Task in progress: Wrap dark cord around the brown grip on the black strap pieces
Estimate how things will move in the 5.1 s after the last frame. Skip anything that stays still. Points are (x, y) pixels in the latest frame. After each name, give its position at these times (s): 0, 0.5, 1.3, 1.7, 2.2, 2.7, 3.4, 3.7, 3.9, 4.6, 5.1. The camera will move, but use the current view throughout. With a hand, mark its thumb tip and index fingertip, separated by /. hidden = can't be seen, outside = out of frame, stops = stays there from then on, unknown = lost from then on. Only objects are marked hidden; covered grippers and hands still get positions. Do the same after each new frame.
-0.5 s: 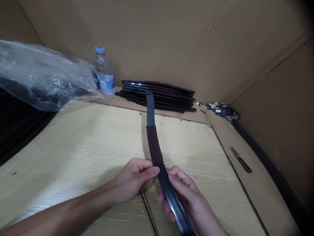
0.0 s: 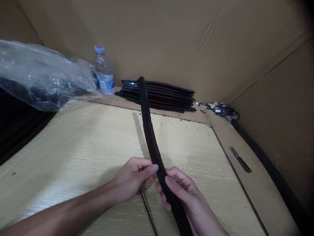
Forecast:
black strap with brown grip: (156, 157) (155, 161) (155, 161) (155, 162) (156, 162) (156, 162) (157, 162) (155, 163) (153, 164) stops
left hand: (158, 167)/(154, 184) (163, 173)/(157, 183) (163, 174)/(159, 184) (163, 174)/(158, 186) (162, 176)/(158, 188) (163, 176)/(160, 188) (163, 173)/(160, 189) (163, 175)/(162, 187) (164, 178)/(163, 186) (161, 177)/(160, 185) (162, 177)/(165, 184)
right hand: (166, 176)/(165, 180) (161, 185)/(159, 171) (160, 188)/(157, 183) (159, 191)/(157, 184) (158, 191)/(166, 186) (158, 191)/(169, 185) (170, 173)/(171, 185) (167, 178)/(169, 184) (164, 185)/(166, 186) (165, 181)/(168, 191) (162, 188)/(161, 171)

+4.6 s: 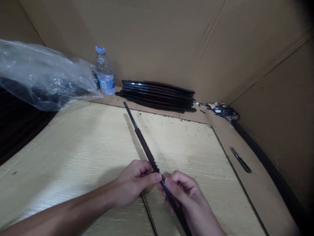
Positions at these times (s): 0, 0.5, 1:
right hand: (165, 181)/(168, 191) (162, 188)/(161, 171) (160, 189)/(157, 176)

